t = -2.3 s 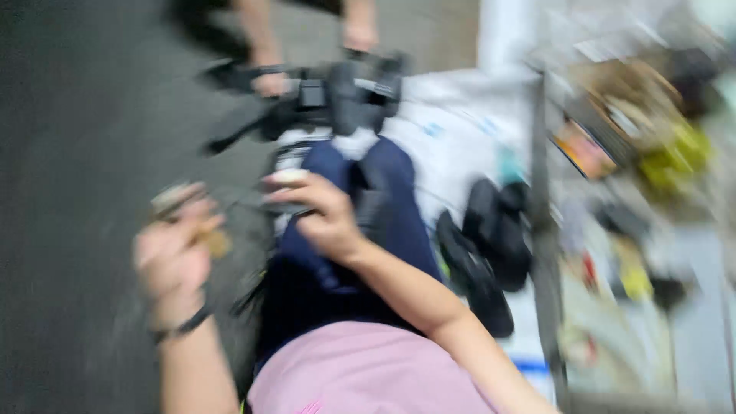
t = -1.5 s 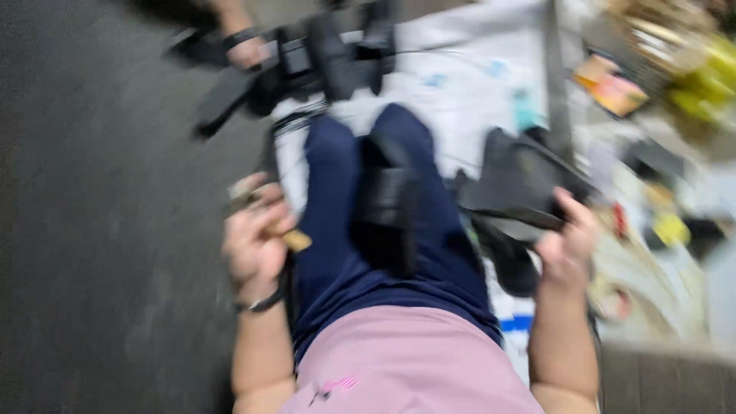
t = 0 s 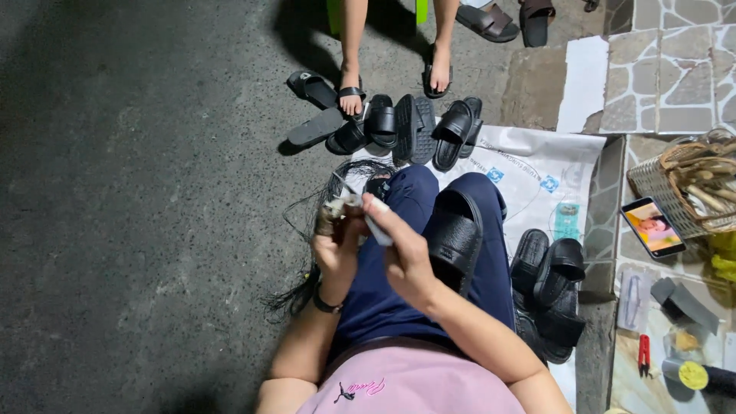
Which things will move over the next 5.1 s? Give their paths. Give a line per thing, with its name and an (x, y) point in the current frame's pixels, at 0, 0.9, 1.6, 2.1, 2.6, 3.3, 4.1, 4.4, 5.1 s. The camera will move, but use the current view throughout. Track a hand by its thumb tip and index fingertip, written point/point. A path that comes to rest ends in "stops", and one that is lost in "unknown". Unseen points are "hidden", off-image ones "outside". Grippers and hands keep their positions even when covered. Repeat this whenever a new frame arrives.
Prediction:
folded grey sandpaper sheet: (368, 215) (388, 196) (367, 190) (368, 188) (363, 187) (369, 191) (383, 202) (381, 207) (382, 202)
left hand: (357, 218)/(352, 210) (358, 207)/(354, 198) (352, 211)/(345, 206) (356, 218)/(351, 205) (352, 215)/(335, 208) (353, 222)/(348, 213) (360, 213)/(348, 196) (365, 207)/(352, 195) (348, 204)/(342, 194)
right hand: (390, 234)/(367, 202) (405, 204)/(404, 179) (370, 234)/(389, 188) (375, 228)/(389, 179) (375, 220)/(386, 177) (383, 220)/(391, 179) (406, 190)/(401, 194) (399, 209)/(389, 203) (403, 197)/(397, 198)

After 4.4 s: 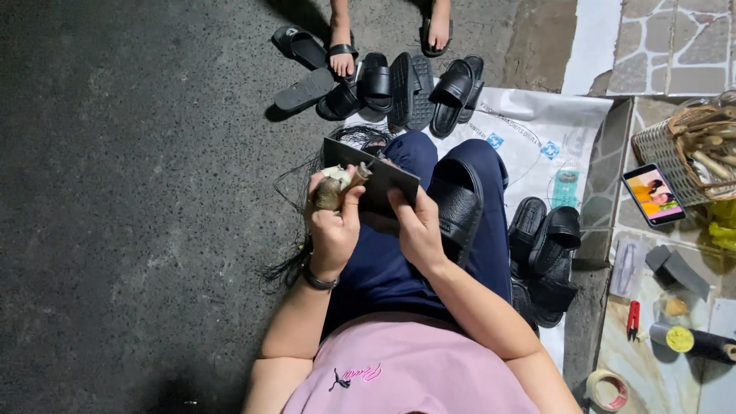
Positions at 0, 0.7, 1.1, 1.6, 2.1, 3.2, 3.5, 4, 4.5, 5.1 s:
wooden-handled awl: (359, 177) (346, 172) (334, 184) (339, 163) (318, 174) (323, 157) (321, 169) (324, 172) (321, 171) (311, 185)
folded grey sandpaper sheet: (376, 182) (377, 176) (379, 179) (366, 139) (325, 155) (331, 171) (330, 148) (344, 144) (330, 150) (332, 147)
left hand: (360, 183)/(344, 169) (341, 179)/(334, 168) (319, 184)/(320, 160) (330, 167)/(333, 164) (301, 180)/(287, 167) (329, 217)/(328, 224) (325, 201)/(305, 163) (327, 205)/(300, 155) (331, 202)/(324, 170) (332, 201)/(334, 200)
right hand: (396, 183)/(385, 177) (401, 171)/(394, 172) (405, 157)/(406, 162) (330, 192)/(344, 165) (314, 188)/(319, 166) (329, 166)/(326, 149) (324, 182)/(321, 171) (345, 168)/(330, 147) (326, 181)/(325, 160) (320, 192)/(316, 181)

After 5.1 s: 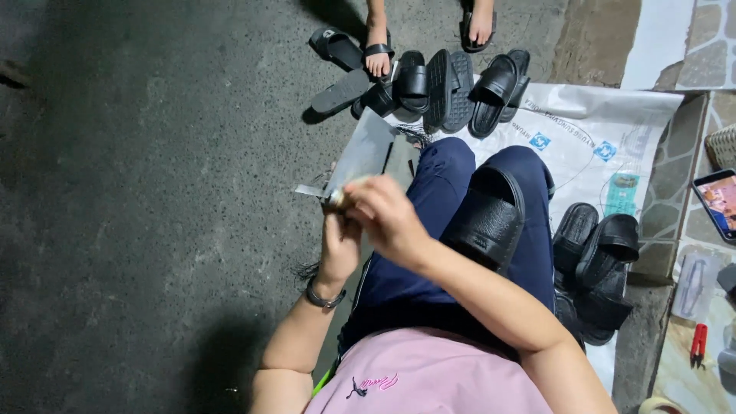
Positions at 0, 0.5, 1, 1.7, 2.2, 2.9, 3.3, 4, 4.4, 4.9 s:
wooden-handled awl: (342, 199) (342, 205) (342, 200) (349, 199) (335, 190) (346, 179) (352, 188) (364, 159) (364, 172) (373, 164)
folded grey sandpaper sheet: (365, 158) (366, 159) (366, 155) (369, 156) (360, 148) (385, 147) (380, 159) (379, 154) (383, 143) (379, 151)
left hand: (363, 212)/(365, 211) (359, 216)/(357, 201) (359, 212)/(356, 203) (358, 214)/(361, 201) (327, 206)/(339, 194) (360, 211)/(347, 178) (366, 209)/(360, 183) (371, 205)/(364, 179) (370, 193)/(365, 177) (368, 205)/(372, 188)
right hand: (351, 205)/(346, 195) (351, 210)/(348, 203) (352, 205)/(346, 193) (366, 199)/(356, 189) (345, 197)/(343, 174) (345, 183)/(353, 153) (359, 198)/(354, 181) (363, 177)/(361, 158) (367, 187)/(362, 169) (378, 178)/(377, 167)

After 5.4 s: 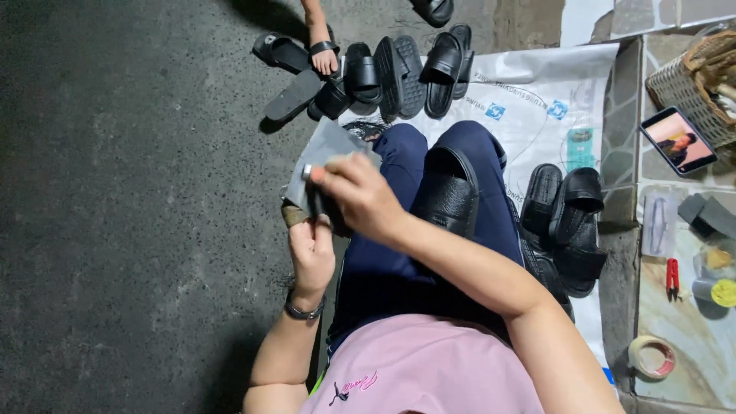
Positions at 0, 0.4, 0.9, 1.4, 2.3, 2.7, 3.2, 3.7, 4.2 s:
wooden-handled awl: (315, 174) (314, 167) (314, 166) (285, 171) (285, 194) (305, 161) (287, 184) (303, 171) (330, 175)
folded grey sandpaper sheet: (324, 159) (326, 155) (321, 155) (314, 152) (313, 153) (318, 161) (318, 151) (316, 150) (301, 186)
left hand: (319, 217)/(321, 200) (320, 215)/(313, 188) (317, 209)/(317, 190) (307, 207)/(288, 181) (307, 210)/(291, 179) (306, 212)/(298, 195) (310, 204)/(300, 180) (311, 207)/(300, 193) (291, 213)/(298, 232)
right hand: (324, 184)/(318, 179) (323, 187)/(316, 181) (323, 187)/(310, 182) (298, 193)/(291, 168) (296, 187)/(295, 172) (306, 172)/(303, 160) (304, 191)/(296, 176) (312, 187)/(300, 175) (339, 170)/(320, 146)

